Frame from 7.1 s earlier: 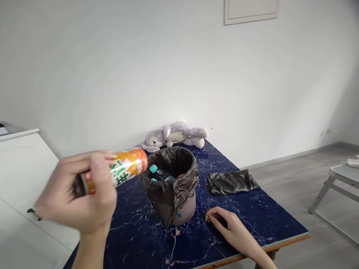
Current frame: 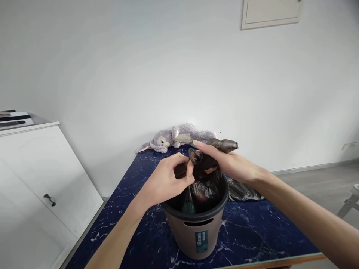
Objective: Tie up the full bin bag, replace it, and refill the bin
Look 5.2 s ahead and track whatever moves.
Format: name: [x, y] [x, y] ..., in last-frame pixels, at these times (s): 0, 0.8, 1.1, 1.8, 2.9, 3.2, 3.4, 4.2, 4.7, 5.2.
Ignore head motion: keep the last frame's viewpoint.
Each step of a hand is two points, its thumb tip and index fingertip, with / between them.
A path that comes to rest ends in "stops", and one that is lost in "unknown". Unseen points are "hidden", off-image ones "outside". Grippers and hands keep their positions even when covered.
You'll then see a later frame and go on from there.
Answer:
filled black bin bag: [199, 187] [195, 189] [192, 188] [188, 190] [191, 195] [189, 190] [187, 190] [187, 192] [193, 157] [226, 120]
left hand: [193, 174]/[185, 179] [191, 176]/[191, 177] [184, 150]/[191, 156] [185, 153]/[180, 160] [196, 163]/[194, 157] [184, 151]/[181, 166] [181, 152]/[177, 166] [152, 148]/[163, 146] [155, 187]/[154, 190] [156, 192]/[154, 190]
right hand: [193, 144]/[185, 164] [204, 161]/[199, 158] [206, 156]/[199, 162] [204, 169]/[198, 176] [194, 174]/[196, 176] [196, 172]/[187, 159] [203, 180]/[192, 168] [186, 175]/[188, 176] [195, 117]/[199, 121] [252, 97]/[252, 98]

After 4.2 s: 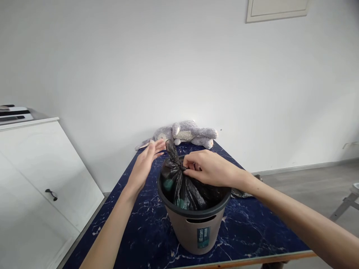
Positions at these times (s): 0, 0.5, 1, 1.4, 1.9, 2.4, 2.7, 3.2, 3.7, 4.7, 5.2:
filled black bin bag: [188, 188] [194, 153] [228, 117] [226, 147] [226, 152] [227, 157] [230, 157] stops
empty black bin bag: [242, 193] [242, 193] [242, 193] [242, 193] [242, 193] [242, 193] [242, 193] [243, 189] [262, 192] [306, 203] [265, 261]
left hand: [153, 144]/[164, 142] [155, 184]/[154, 186] [156, 188]/[154, 187] [157, 190]/[155, 187] [157, 190]/[156, 186] [157, 191]/[156, 187] [158, 190]/[156, 187] [158, 188]/[156, 189] [157, 194]/[161, 195] [168, 223]/[168, 224] outside
right hand: [186, 171]/[189, 173] [197, 113]/[201, 116] [255, 93]/[255, 95] [241, 134]/[244, 134] unknown

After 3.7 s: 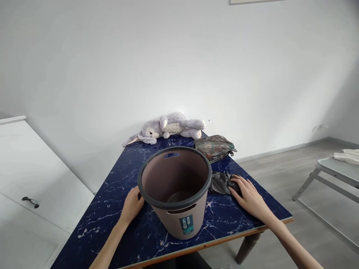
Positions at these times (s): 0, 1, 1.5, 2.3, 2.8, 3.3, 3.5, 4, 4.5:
empty black bin bag: [225, 184] hidden [249, 253] outside outside outside outside outside outside
left hand: [145, 191]/[148, 191] [155, 218]/[157, 219] [203, 266]/[219, 254] [198, 250]/[202, 234] [157, 245]/[164, 229] outside [197, 251]/outside [198, 242]/[201, 235] [165, 214]/[147, 198]
right hand: [230, 188]/[230, 182] [248, 188]/[251, 180] outside [296, 255]/[316, 239] [310, 234]/[323, 262] [219, 258]/outside [251, 259]/outside unknown

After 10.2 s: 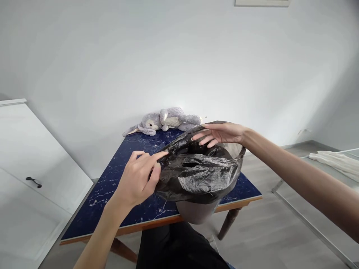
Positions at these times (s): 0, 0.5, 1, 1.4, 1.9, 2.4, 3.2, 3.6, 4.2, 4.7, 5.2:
mauve plastic waste bin: [196, 209] [196, 209] [196, 209] [196, 209] [206, 181] [223, 172] stops
empty black bin bag: [201, 166] [200, 173] [206, 186] [201, 185] [206, 174] [230, 151] [234, 152] stops
left hand: [158, 163]/[169, 154] [159, 174]/[163, 160] [174, 215]/[181, 225] [156, 206]/[163, 201] [144, 186]/[146, 185] [147, 189]/[148, 189] [144, 188]/[145, 189] stops
right hand: [201, 127]/[195, 135] [211, 142]/[209, 146] [244, 189]/[241, 192] [244, 184]/[240, 170] [221, 181]/[218, 175] [239, 154]/[234, 143] [196, 184]/[194, 186] stops

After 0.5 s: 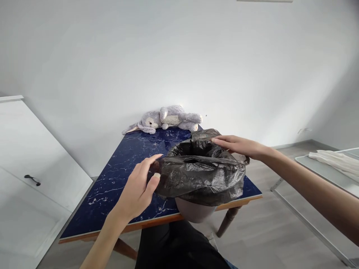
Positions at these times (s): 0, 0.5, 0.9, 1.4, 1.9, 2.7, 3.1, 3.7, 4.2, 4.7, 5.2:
mauve plastic waste bin: [196, 209] [196, 209] [196, 209] [207, 180] [224, 171] stops
empty black bin bag: [201, 172] [206, 185] [202, 184] [206, 173] [231, 150] [235, 151] stops
left hand: [159, 174]/[162, 158] [174, 215]/[181, 225] [155, 206]/[163, 200] [144, 185]/[145, 184] [146, 188]/[148, 187] [143, 187]/[144, 188] stops
right hand: [212, 141]/[209, 144] [246, 188]/[242, 192] [245, 184]/[242, 169] [222, 180]/[219, 174] [240, 153]/[235, 142] [196, 183]/[194, 185] stops

